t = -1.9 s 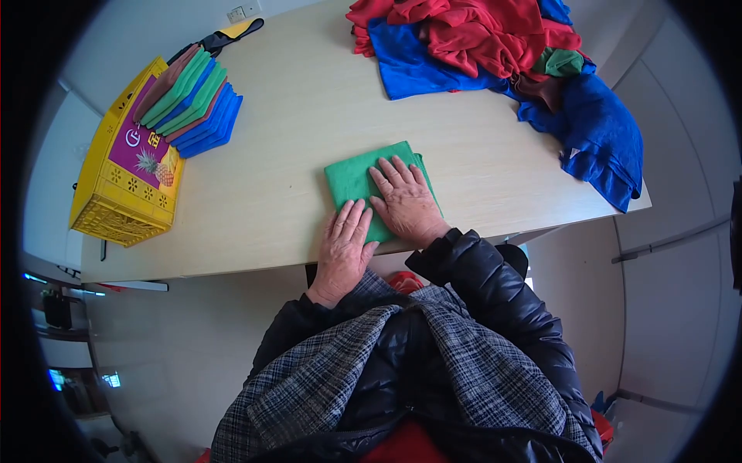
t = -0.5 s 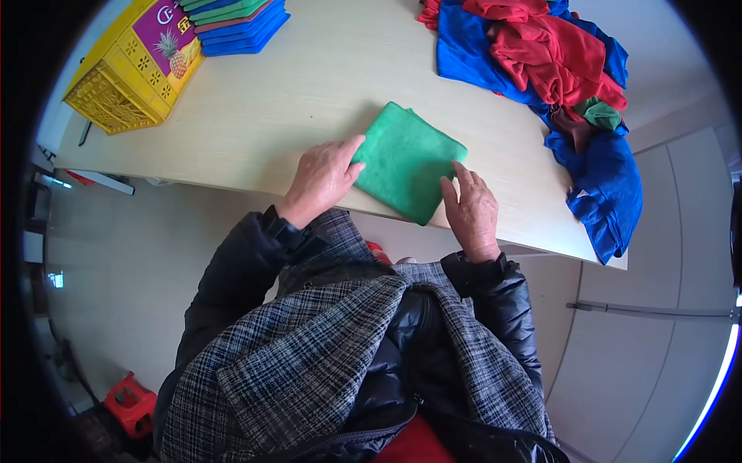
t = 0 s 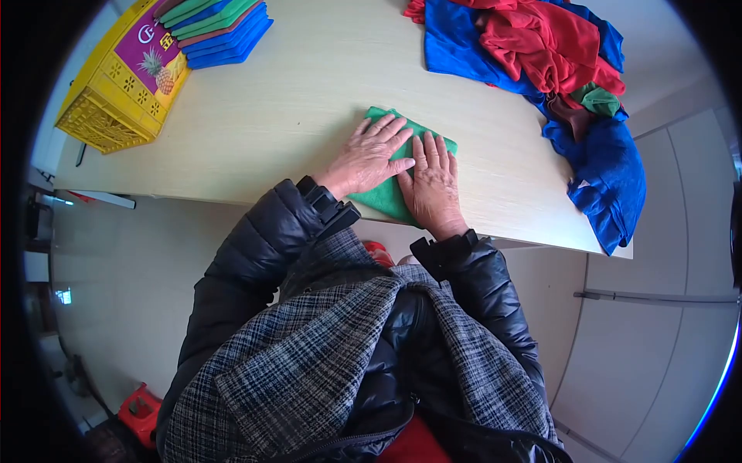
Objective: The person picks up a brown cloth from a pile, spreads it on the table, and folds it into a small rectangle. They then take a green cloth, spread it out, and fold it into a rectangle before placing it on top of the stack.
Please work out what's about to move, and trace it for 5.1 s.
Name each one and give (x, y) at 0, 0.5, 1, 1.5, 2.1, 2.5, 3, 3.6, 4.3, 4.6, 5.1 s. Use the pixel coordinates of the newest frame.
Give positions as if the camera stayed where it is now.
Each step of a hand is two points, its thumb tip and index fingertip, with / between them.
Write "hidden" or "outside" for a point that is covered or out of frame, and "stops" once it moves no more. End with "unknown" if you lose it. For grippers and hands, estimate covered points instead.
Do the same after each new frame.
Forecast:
folded green cloth: (402, 163) (403, 167) (401, 165) (397, 166) (399, 164) (402, 165) (405, 164) (403, 163) (401, 169) (368, 174) (325, 186)
left hand: (407, 163)/(406, 128) (397, 157)/(386, 121) (398, 179)/(394, 141) (379, 177)/(369, 138) (390, 188)/(384, 149) (388, 180)/(381, 140) (406, 165)/(403, 132) (402, 177)/(393, 137) (385, 208)/(383, 165) (332, 235)/(337, 220) (300, 209)/(308, 198)
right hand: (398, 168)/(417, 138) (404, 170)/(423, 139) (403, 177)/(420, 144) (422, 179)/(445, 150) (386, 170)/(402, 138) (378, 187)/(393, 152) (375, 192)/(389, 156) (396, 170)/(408, 140) unknown

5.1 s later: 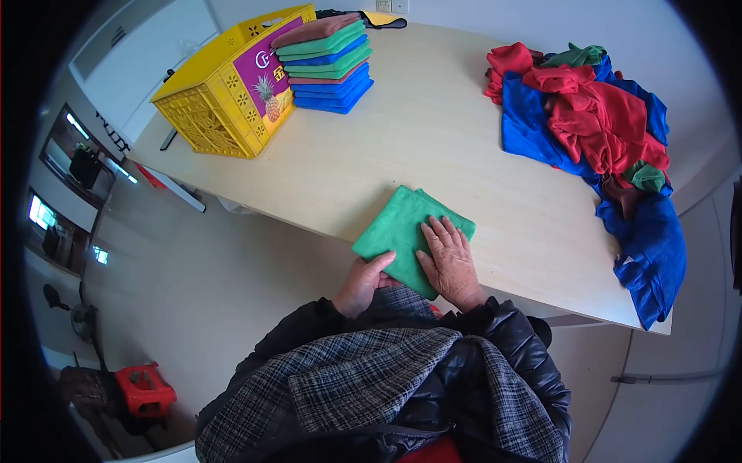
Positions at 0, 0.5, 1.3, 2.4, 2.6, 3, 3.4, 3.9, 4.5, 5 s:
folded green cloth: (414, 237) (413, 234) (438, 232) (451, 230) (453, 229) (453, 222) (453, 223) (457, 227) stops
left hand: (390, 251)/(396, 245) (387, 239)/(394, 238) (443, 235)/(436, 204) (479, 241)/(461, 204) (482, 235)/(463, 200) (474, 238)/(462, 199) (469, 233)/(457, 194) (459, 227)/(448, 189) (455, 227)/(441, 189) (467, 235)/(457, 199)
right hand: (420, 255)/(426, 224) (424, 254)/(430, 224) (458, 243)/(462, 215) (472, 236)/(479, 209) (462, 233)/(473, 207) unknown

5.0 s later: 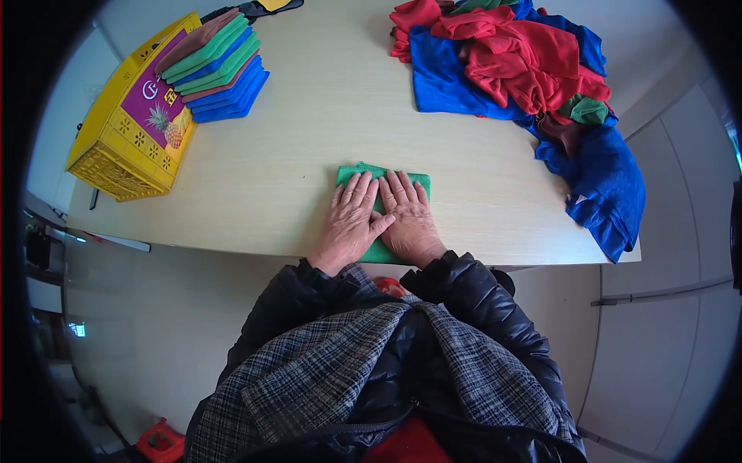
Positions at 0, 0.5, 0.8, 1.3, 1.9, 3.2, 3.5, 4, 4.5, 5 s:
folded green cloth: (381, 212) (378, 213) (378, 213) (376, 213) (364, 218) (358, 210) stops
left hand: (391, 219)/(372, 181) (390, 220)/(370, 181) (386, 221)/(365, 181) (379, 221)/(355, 182) (395, 245)/(374, 198) (310, 226)/(324, 206) (342, 220)/(337, 192) (356, 226)/(341, 192) unknown

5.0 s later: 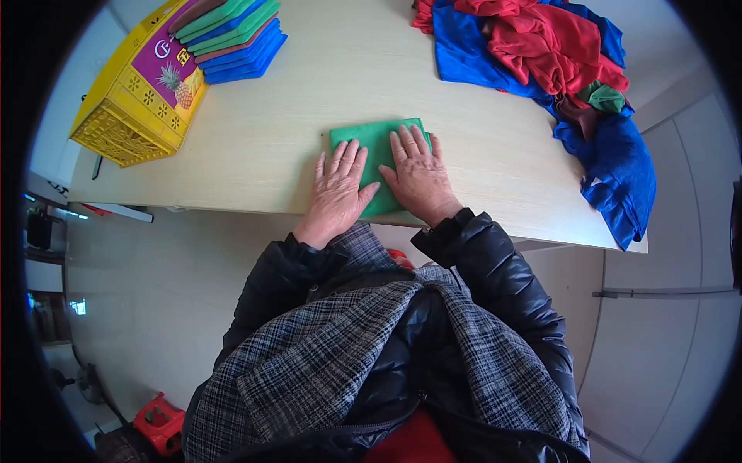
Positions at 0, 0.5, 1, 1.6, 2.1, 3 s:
folded green cloth: (381, 166) (382, 166) (382, 166) (385, 166) (373, 161) (252, 126)

